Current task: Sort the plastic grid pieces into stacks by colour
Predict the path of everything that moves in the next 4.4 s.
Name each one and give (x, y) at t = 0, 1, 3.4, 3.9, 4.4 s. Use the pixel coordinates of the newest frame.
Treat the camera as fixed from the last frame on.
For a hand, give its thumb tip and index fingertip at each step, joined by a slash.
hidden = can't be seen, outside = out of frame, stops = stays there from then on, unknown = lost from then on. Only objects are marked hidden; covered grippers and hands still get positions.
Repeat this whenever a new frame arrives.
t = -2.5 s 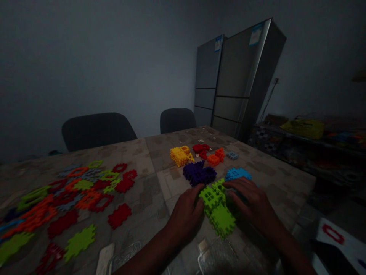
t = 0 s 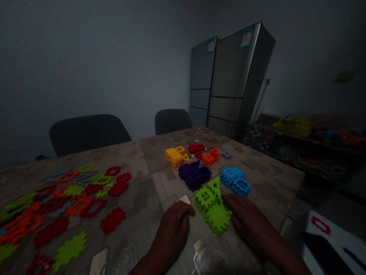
lime green piece with round hole: (226, 205) (227, 207) (219, 215) hidden hidden
left hand: (185, 218)/(194, 219) (185, 219)/(195, 219) outside outside/(3, 253) outside/(7, 243)

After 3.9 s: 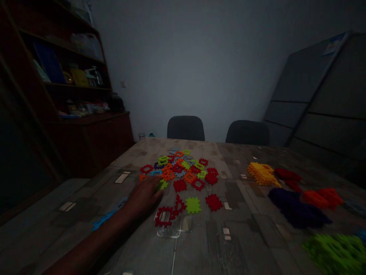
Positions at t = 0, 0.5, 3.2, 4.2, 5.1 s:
solid lime green square piece: (193, 205) (193, 205) (193, 205) (193, 205) (205, 246)
solid lime green square piece: (163, 184) (162, 186) (178, 193) (178, 193) (185, 209)
pile of mixed-colour grid pieces: (178, 170) (178, 170) (169, 180) (180, 197) (185, 197)
left hand: (160, 191)/(163, 182) (162, 190)/(164, 179) (146, 171)/(146, 163) (164, 173)/(165, 173) (180, 217)/(188, 194)

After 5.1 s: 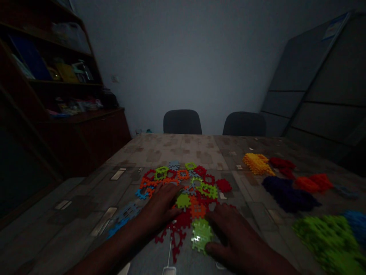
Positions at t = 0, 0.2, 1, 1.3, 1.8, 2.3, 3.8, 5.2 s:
solid lime green square piece: (201, 234) (201, 233) (203, 243) (205, 237) (203, 240) (200, 250) stops
solid lime green square piece: (183, 201) (182, 200) (202, 234) (195, 229) (202, 236) (198, 246) (200, 249) (200, 249)
lime green square frame piece: (209, 190) (209, 190) (209, 190) (209, 190) (209, 190) (206, 189) (225, 237) (225, 237)
left hand: (177, 208)/(184, 187) (178, 209)/(184, 187) (193, 259)/(207, 225) (193, 244)/(196, 211) (197, 253)/(208, 221) (190, 262)/(203, 224) (191, 264)/(205, 232) (206, 269)/(204, 231)
right hand: (209, 250)/(203, 224) (210, 259)/(202, 225) (223, 229)/(213, 218) (223, 226)/(215, 221) (222, 217)/(217, 215) (208, 198)/(205, 194) (216, 198)/(210, 191) (207, 176)/(207, 176)

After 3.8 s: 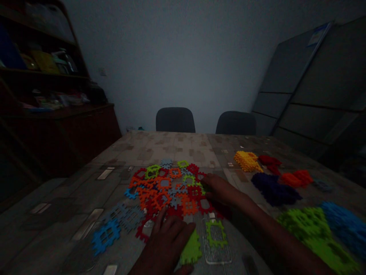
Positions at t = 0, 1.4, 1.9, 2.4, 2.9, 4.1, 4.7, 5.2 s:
lime green open grid piece: (194, 183) (195, 178) (191, 184) (191, 174) (215, 194) (218, 230) (213, 231) (214, 231)
left hand: (182, 261)/(196, 229) (196, 265)/(196, 229) (194, 265)/(195, 230) (186, 262)/(197, 229) (183, 259)/(198, 230) stops
right hand: (208, 195)/(202, 189) (200, 174)/(199, 174) (194, 177)/(194, 177) (193, 176)/(192, 178) (222, 193)/(222, 198) (231, 254)/(215, 214) (222, 255)/(207, 220) (220, 253)/(209, 223)

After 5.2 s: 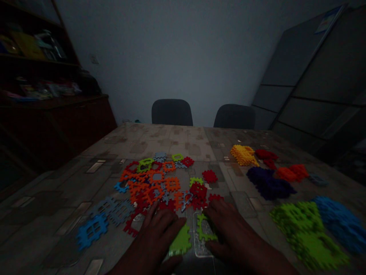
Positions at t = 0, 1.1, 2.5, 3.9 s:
solid lime green square piece: (181, 242) (184, 249) (243, 257) (346, 267)
solid lime green square piece: (180, 240) (183, 246) (242, 254) (344, 263)
lime green square frame piece: (206, 228) (222, 249) (357, 254) (355, 249)
lime green open grid piece: (205, 225) (220, 245) (350, 248) (348, 244)
left hand: (174, 250)/(187, 223) (173, 263)/(189, 222) (230, 255)/(244, 226) (323, 269)/(334, 234)
right hand: (211, 246)/(201, 216) (246, 264)/(211, 226) (361, 272)/(343, 222) outside/(354, 253)

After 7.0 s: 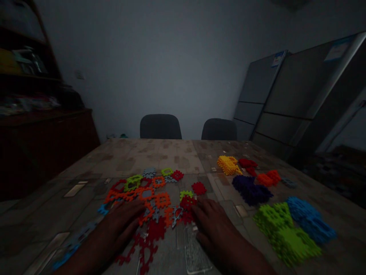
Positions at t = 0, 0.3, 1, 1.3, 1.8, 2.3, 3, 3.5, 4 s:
solid red square piece: hidden hidden (198, 230) (198, 231) (199, 231) (195, 230) (197, 212) stops
orange piece with round hole: (145, 212) (145, 212) (149, 221) (153, 220) (152, 221) (150, 222) (167, 260) (177, 267) (180, 262)
left hand: (136, 221)/(145, 208) (132, 216)/(141, 205) (142, 226)/(150, 216) (143, 225)/(149, 211) (142, 227)/(150, 205) (147, 229)/(153, 208) (144, 228)/(158, 217) (121, 208)/(130, 200) (120, 215)/(132, 209)
right hand: (204, 237)/(190, 210) (205, 226)/(189, 210) (202, 216)/(191, 211) (204, 215)/(194, 207) (205, 211)/(196, 207) (198, 236)/(188, 205) (186, 244)/(175, 235) outside/(178, 274) (188, 244)/(177, 227)

